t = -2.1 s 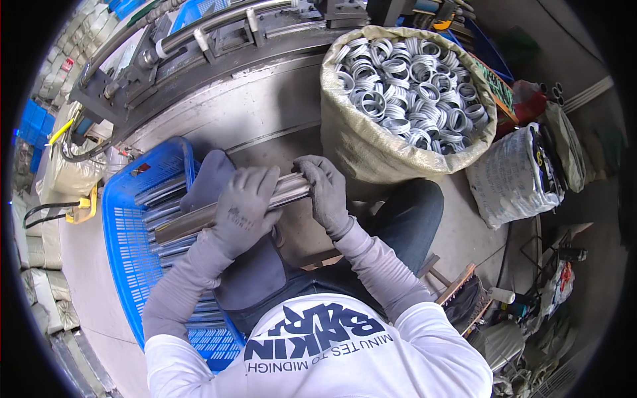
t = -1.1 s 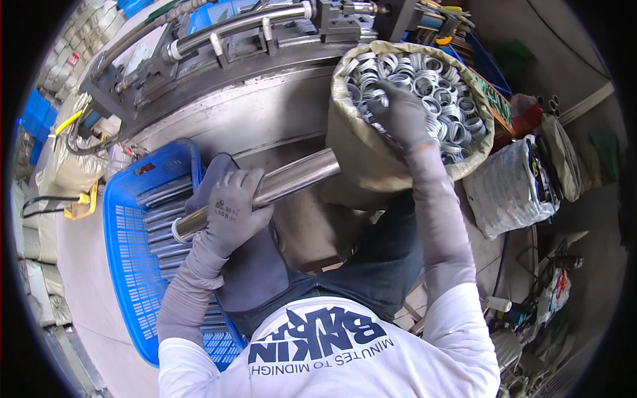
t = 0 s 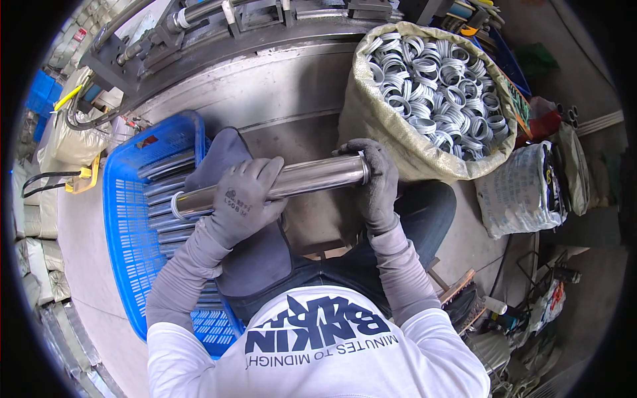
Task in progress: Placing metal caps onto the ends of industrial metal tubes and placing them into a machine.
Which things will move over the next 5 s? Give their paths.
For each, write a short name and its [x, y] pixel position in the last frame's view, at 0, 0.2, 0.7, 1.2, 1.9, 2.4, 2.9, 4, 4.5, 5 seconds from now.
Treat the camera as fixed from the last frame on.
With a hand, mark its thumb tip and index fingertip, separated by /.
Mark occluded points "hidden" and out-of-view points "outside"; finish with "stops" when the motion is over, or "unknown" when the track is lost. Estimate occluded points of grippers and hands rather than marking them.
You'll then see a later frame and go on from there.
shiny steel tube: [269, 185] [267, 182] [276, 181] [263, 189] [226, 82] outside outside stops
shiny steel tube: hidden hidden hidden hidden hidden hidden hidden [173, 147] [244, 194] [240, 190]
silver threaded ring cap: [177, 206] [177, 205] [176, 208] [167, 213] [146, 145] [166, 11] [182, 17] stops
silver threaded ring cap: [364, 168] [362, 165] [352, 162] [347, 166] [349, 78] outside outside stops
silver threaded ring cap: hidden hidden hidden hidden [467, 130] [348, 176] [348, 180] [332, 152] [333, 176] [319, 176]
left hand: [280, 198]/[279, 160] [280, 196]/[279, 158] [265, 200]/[268, 162] [251, 203]/[254, 170] [240, 122]/[243, 84] outside [225, 52]/[233, 32] [175, 160]/[168, 137] [292, 196]/[288, 172] [292, 193]/[291, 167]
right hand: [372, 148]/[350, 146] [367, 146]/[348, 145] [360, 145]/[356, 133] [429, 128]/[432, 117] [465, 136]/[467, 107] [352, 189]/[347, 153] [349, 186]/[343, 170] [345, 129]/[314, 135] [336, 156]/[319, 154] [323, 157]/[310, 159]

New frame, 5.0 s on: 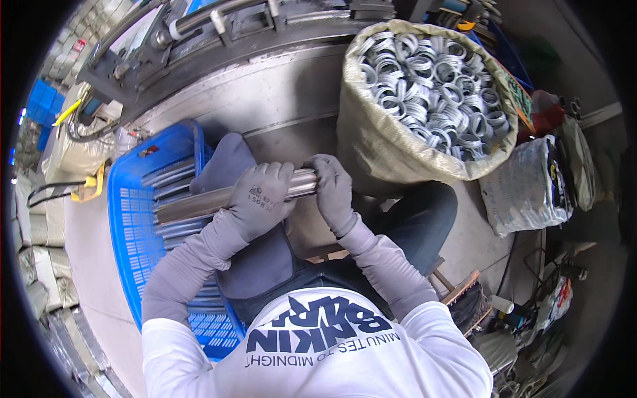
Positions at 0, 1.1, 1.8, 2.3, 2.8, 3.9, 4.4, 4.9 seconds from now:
shiny steel tube: [239, 197] [247, 172] [254, 189] [256, 190] [260, 189] [231, 19] outside outside
silver threaded ring cap: [317, 181] [174, 215] [179, 221] [179, 218] [175, 218] [148, 81] [167, 39] hidden
silver threaded ring cap: hidden [423, 59] [355, 160] [354, 165] [343, 162] outside outside outside
silver threaded ring cap: hidden hidden hidden hidden hidden [335, 164] [340, 171] [356, 166]
left hand: [290, 199]/[288, 173] [263, 180]/[257, 146] [274, 196]/[270, 163] [282, 199]/[276, 170] [260, 203]/[259, 165] [242, 41]/[242, 11] [246, 11]/outside [173, 153]/[164, 140]
right hand: [320, 162]/[307, 164] [414, 68]/[425, 46] [357, 155]/[346, 136] [354, 146]/[336, 145] [349, 150]/[353, 128] [347, 165]/[334, 160] [349, 166]/[332, 163] [361, 159]/[347, 155]

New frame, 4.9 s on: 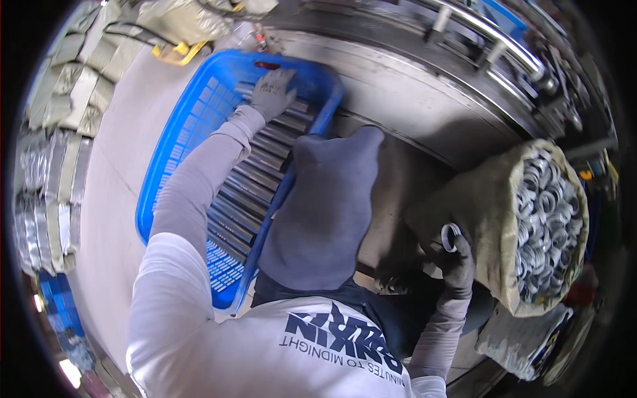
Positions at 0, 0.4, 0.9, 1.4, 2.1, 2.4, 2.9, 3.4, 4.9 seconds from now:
shiny steel tube: hidden [277, 106] [289, 112] [360, 215] [362, 210] [452, 205] [444, 191] [395, 215] [403, 232]
silver threaded ring cap: [450, 238] [437, 220] [444, 202] [433, 245] [419, 234] [486, 265] [392, 235] [275, 193] [294, 186]
silver threaded ring cap: hidden hidden hidden hidden hidden hidden hidden [503, 268] [449, 238]
left hand: [295, 91]/[295, 72] [295, 117]/[299, 104] [286, 119]/[290, 103] [394, 236]/[413, 214] [394, 236]/[419, 216] [384, 207]/[391, 183] [396, 192]/[413, 147] [380, 215]/[404, 181] [390, 235]/[418, 204]
right hand: [460, 238]/[449, 221] [439, 237]/[446, 224] [463, 205]/[440, 194] [439, 227]/[427, 214] [427, 218]/[420, 208] [477, 249]/[486, 234] [515, 265]/[531, 262] [504, 270]/[522, 261] [474, 235]/[460, 223]

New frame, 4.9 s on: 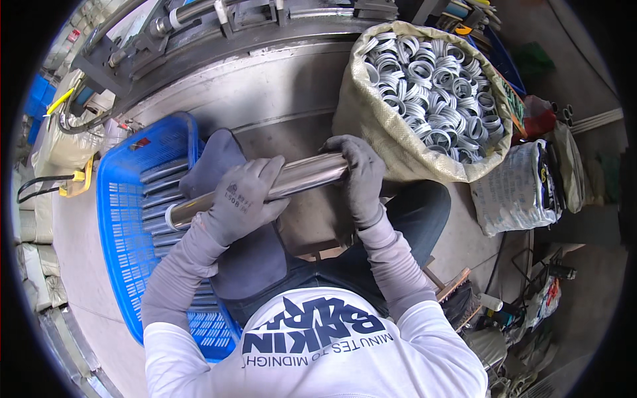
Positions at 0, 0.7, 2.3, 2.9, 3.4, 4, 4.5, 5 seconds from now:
shiny steel tube: [259, 189] [251, 190] outside [221, 1] stops
shiny steel tube: hidden hidden hidden hidden [174, 211] [183, 228] [164, 173] [239, 197]
silver threaded ring cap: [172, 217] [164, 230] [164, 13] [173, 18] stops
silver threaded ring cap: [346, 165] [332, 161] outside outside stops
silver threaded ring cap: hidden [425, 131] [366, 157] [369, 152] [389, 153] [343, 158] [330, 162] [325, 176]
left hand: [282, 201]/[281, 160] [253, 205]/[251, 169] outside [199, 115]/[198, 91] [182, 210]/[180, 200] [190, 221]/[189, 219] [174, 187]/[160, 158] [290, 199]/[289, 162]
right hand: [349, 145]/[332, 145] [425, 131]/[423, 114] [371, 159]/[354, 136] [394, 133]/[355, 127] [395, 146]/[382, 134] [345, 148]/[335, 145] [336, 143]/[310, 148] [314, 175]/[315, 153]

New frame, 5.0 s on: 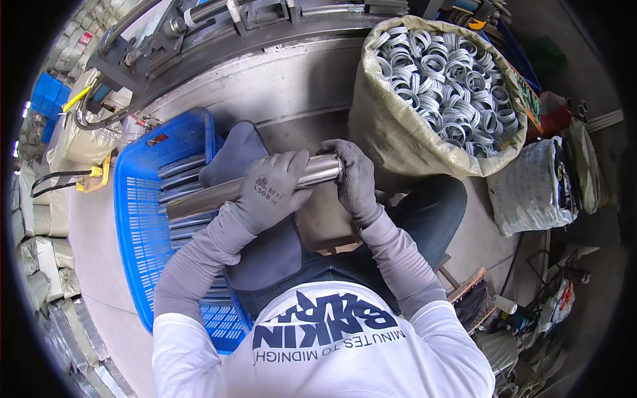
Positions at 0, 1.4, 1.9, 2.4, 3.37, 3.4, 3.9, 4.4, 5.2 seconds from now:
shiny steel tube: [254, 187] [253, 121] [267, 176] [271, 182] [269, 184] [269, 184] [239, 175] [251, 160] [255, 153]
silver threaded ring cap: [339, 168] hidden [183, 214] [182, 209] [181, 211] [180, 212] hidden hidden [167, 186]
silver threaded ring cap: hidden [458, 130] [428, 145] [366, 162] [348, 164] [347, 164] [299, 143] [308, 124] [331, 135]
left hand: [305, 191]/[304, 154] [245, 153]/[230, 115] [272, 188]/[267, 151] [288, 194]/[284, 159] [284, 194]/[282, 158] [282, 195]/[281, 158] [236, 200]/[230, 159] [239, 192]/[235, 155] [250, 174]/[251, 137]
right hand: [329, 167]/[330, 145] [462, 124]/[475, 121] [437, 137]/[425, 116] [367, 150]/[357, 134] [350, 142]/[340, 138] [348, 142]/[339, 138] [441, 136]/[448, 125] [437, 139]/[439, 137] [455, 131]/[456, 126]

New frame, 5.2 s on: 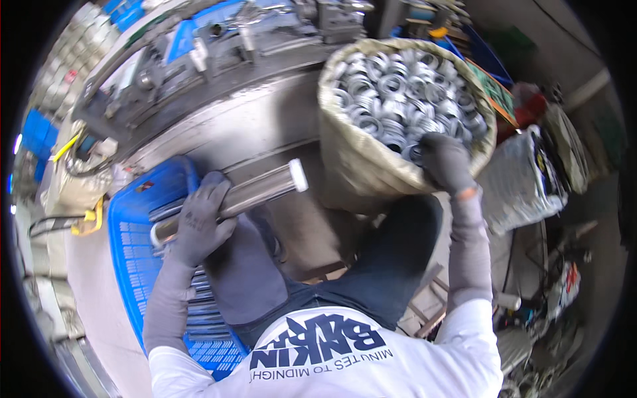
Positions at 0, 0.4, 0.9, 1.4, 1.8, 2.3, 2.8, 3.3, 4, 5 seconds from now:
shiny steel tube: [229, 202] [205, 37] [219, 37] [195, 53] [168, 75] stops
shiny steel tube: hidden hidden hidden hidden [199, 260] [192, 255] [188, 238] [230, 234] [230, 229] [253, 213]
silver threaded ring cap: [156, 236] [136, 88] [153, 75] [158, 73] stops
silver threaded ring cap: [298, 175] [293, 10] [291, 18] [288, 16] stops
silver threaded ring cap: [418, 152] [351, 174] [343, 177] [351, 173] [366, 173] [329, 192] [303, 194] [306, 208] [307, 206] [180, 259]
left hand: [230, 218]/[226, 184] [221, 44]/[218, 20] [228, 46]/[229, 24] [180, 191]/[171, 175] [209, 254]/[205, 251] [200, 246]/[197, 239] [223, 234]/[212, 212] [281, 230]/[271, 210] [286, 232]/[283, 201] [255, 227]/[249, 197]
right hand: [423, 148]/[423, 143] [351, 165]/[342, 151] [353, 164]/[330, 162] [366, 150]/[333, 154] [377, 158]/[360, 159] [335, 171]/[318, 183] [310, 179]/[299, 173] [306, 194]/[293, 191] [312, 187]/[298, 191] [399, 163]/[405, 148]

